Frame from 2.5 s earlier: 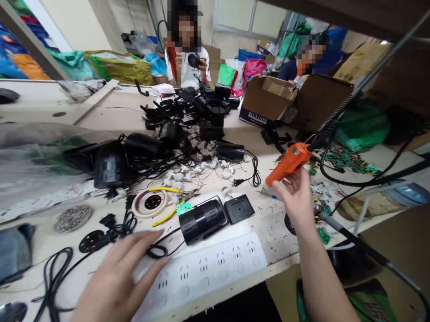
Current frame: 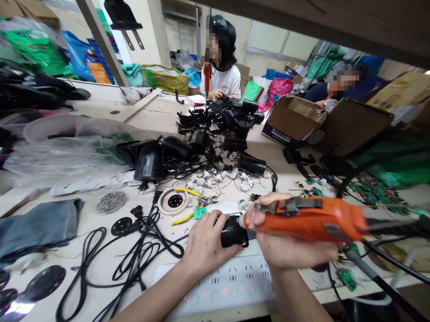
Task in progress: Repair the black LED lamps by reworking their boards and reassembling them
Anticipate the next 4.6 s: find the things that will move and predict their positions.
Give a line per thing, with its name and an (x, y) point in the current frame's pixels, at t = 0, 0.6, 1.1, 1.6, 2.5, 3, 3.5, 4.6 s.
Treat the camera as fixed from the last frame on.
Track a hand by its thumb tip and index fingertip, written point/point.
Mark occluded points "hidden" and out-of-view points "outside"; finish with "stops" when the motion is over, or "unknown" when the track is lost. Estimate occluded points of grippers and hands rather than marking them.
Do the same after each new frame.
black LED lamp housing: (233, 233) (231, 232) (220, 241) (217, 233) (211, 237) (215, 241) (213, 241) (223, 229)
curved black lamp cover: (233, 230) (231, 229) (220, 236) (217, 229) (211, 232) (216, 237) (213, 238) (223, 224)
left hand: (236, 244)/(230, 222) (236, 240)/(234, 218) (208, 255)/(216, 221) (214, 251)/(210, 215) (214, 250)/(212, 220) (215, 253)/(212, 224) (214, 251)/(212, 227) (215, 250)/(210, 221)
right hand: (351, 242)/(274, 205) (295, 212)/(253, 200) (302, 215)/(239, 202) (314, 238)/(239, 213) (261, 251)/(218, 237) (279, 212)/(233, 198) (259, 220)/(217, 208) unknown

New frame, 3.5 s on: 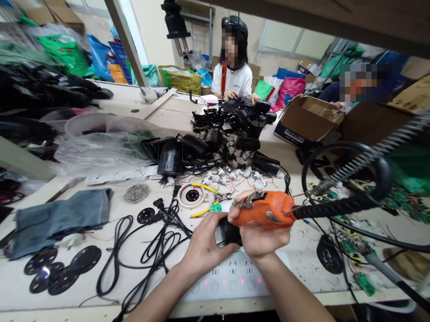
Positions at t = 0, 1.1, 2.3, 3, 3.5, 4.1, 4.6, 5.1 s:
orange electric screwdriver: (263, 210) hidden (341, 190) stops
black LED lamp housing: (230, 233) (239, 223) (235, 222) (235, 222) (236, 223) (234, 220) stops
curved black lamp cover: (230, 231) (239, 218) (236, 216) (236, 218) (237, 219) (260, 186) (265, 190) (265, 190)
left hand: (231, 243)/(229, 221) (231, 242)/(226, 215) (225, 238)/(218, 209) (225, 238)/(221, 214) (224, 238)/(221, 215) (228, 238)/(220, 214) (229, 239)/(219, 215) (233, 238)/(222, 219)

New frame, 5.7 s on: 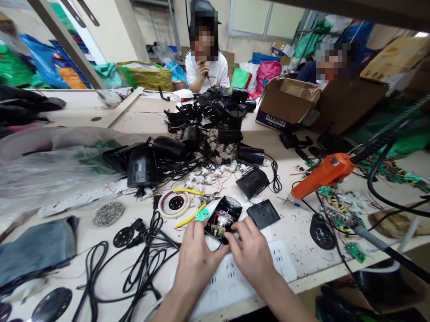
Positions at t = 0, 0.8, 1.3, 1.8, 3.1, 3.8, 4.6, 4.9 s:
green circuit board with wires: (218, 230) (217, 230) (219, 228) (219, 238) (212, 242) (212, 246) (210, 241) (196, 249)
left hand: (223, 239)/(210, 224) (218, 241)/(208, 227) (221, 241)/(219, 249) (221, 244)/(219, 248) (208, 249)/(208, 224) (207, 254)/(214, 223) (208, 246)/(211, 215) (211, 225)/(210, 220)
right hand: (230, 231)/(230, 232) (235, 238)/(228, 229) (235, 233)/(230, 226) (229, 235)/(226, 234) (218, 257)/(209, 261) (233, 224)/(224, 221) (233, 224)/(228, 226) (232, 221)/(227, 229)

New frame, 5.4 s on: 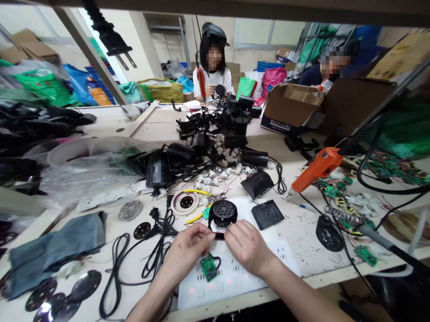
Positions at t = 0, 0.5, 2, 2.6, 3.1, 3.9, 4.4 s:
green circuit board with wires: (209, 266) (219, 269) (223, 267) stops
black soldering iron: (383, 241) (383, 241) (330, 303) (282, 272) (280, 270) (283, 272) (279, 268)
left hand: (217, 234)/(213, 238) (222, 242)/(218, 246) (225, 242)/(218, 235) (225, 240)/(218, 234) (225, 240)/(218, 234) (226, 244)/(219, 234) (227, 245)/(219, 234)
right hand: (227, 236)/(228, 245) (232, 239)/(231, 247) (300, 280)/(301, 274) (253, 252)/(251, 254) (251, 251)/(251, 254) (255, 252)/(253, 255) (251, 250)/(249, 252)

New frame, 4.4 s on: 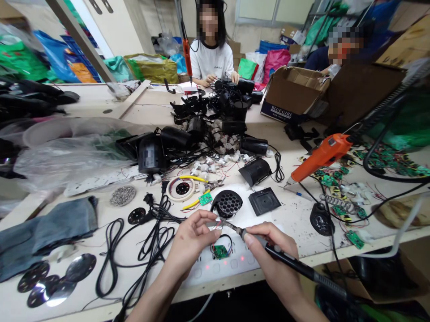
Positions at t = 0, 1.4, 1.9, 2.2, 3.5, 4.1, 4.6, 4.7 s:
black soldering iron: (275, 252) (294, 262) (293, 263) (293, 267) (260, 267) (252, 274) (259, 275) (260, 275)
left hand: (223, 231)/(216, 220) (220, 232)/(212, 222) (220, 234)/(213, 237) stops
right hand: (248, 235)/(246, 237) (266, 247)/(264, 253) (267, 249)/(264, 252) (266, 252)/(264, 254) (242, 251)/(241, 248) (241, 256)/(235, 252) (245, 262)/(240, 257) (246, 261)/(241, 257)

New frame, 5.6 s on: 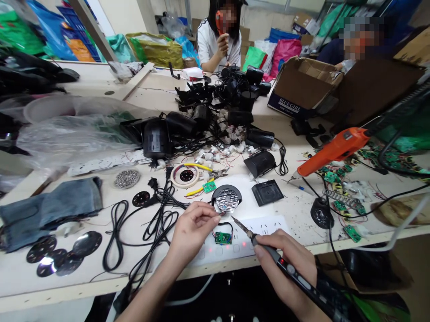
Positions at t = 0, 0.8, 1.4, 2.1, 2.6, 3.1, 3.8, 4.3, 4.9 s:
black soldering iron: (281, 261) (271, 256) (268, 252) (265, 250) (264, 250) (261, 251) (277, 262) outside (378, 223)
right hand: (260, 246)/(257, 243) (251, 242)/(247, 240) (248, 240)/(245, 237) (246, 238)/(242, 234) (244, 238)/(240, 235) (244, 239)/(239, 236) (257, 248)/(253, 244) (413, 244)/(414, 246) (344, 216)/(354, 218)

